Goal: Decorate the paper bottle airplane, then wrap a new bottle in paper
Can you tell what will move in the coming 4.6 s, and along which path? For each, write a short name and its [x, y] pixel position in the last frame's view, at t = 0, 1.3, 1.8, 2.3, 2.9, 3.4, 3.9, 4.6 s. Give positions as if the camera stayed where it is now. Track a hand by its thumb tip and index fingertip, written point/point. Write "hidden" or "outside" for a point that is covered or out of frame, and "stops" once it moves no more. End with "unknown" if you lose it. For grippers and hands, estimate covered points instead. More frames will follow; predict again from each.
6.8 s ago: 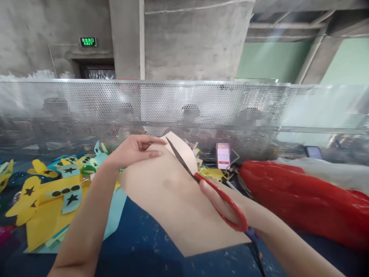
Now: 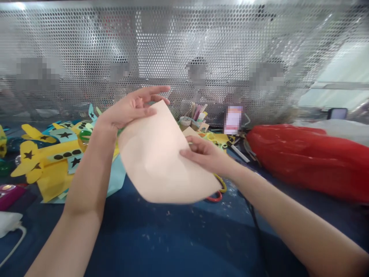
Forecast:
cream paper sheet: [161, 158] [207, 133] [193, 144] [201, 147] [217, 144] [245, 119] [233, 114] [248, 111]
green plastic bottle: hidden [157, 126] [176, 122] [177, 127] [191, 120] hidden hidden [201, 125]
left hand: [159, 111]/[168, 90] [160, 118]/[160, 115] [169, 99]/[188, 113] [182, 131]/[184, 109] [199, 124]/[200, 96] unknown
right hand: [180, 150]/[176, 145] [214, 120]/[211, 120] [199, 133]/[203, 121] [203, 131]/[205, 119] [206, 127]/[211, 111] [208, 131]/[217, 95] [196, 138]/[214, 98] [208, 131]/[222, 94]

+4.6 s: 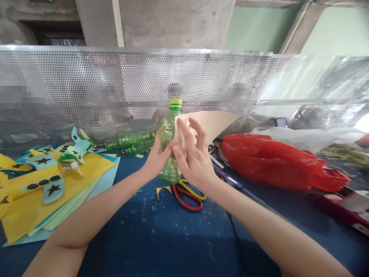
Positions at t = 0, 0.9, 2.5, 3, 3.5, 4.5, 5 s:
cream paper sheet: [199, 129] [179, 147] [168, 143] [173, 141] [153, 121] [148, 135] [144, 139]
green plastic bottle: [171, 142] [170, 142] [164, 151] [164, 138] [173, 135] [176, 141] [176, 143]
right hand: [175, 146]/[179, 119] [181, 144]/[181, 119] [164, 156]/[172, 127] [179, 139]/[171, 123] [188, 141]/[179, 121] [185, 148]/[179, 127] [184, 149]/[183, 129]

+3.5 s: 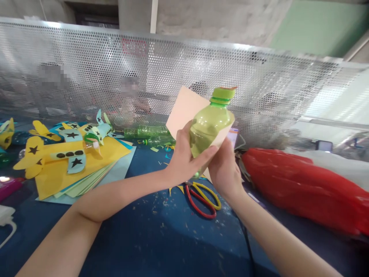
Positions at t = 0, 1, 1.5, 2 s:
cream paper sheet: [187, 115] [178, 130] [172, 133] [171, 133]
green plastic bottle: [208, 135] [208, 141] [207, 144] [209, 145]
left hand: [217, 147]/[201, 120] [217, 152]/[203, 129] [207, 149]/[200, 123] [199, 146]/[200, 119]
right hand: [224, 145]/[216, 120] [218, 151]/[212, 127] [215, 151]/[215, 130] [214, 151]/[215, 130]

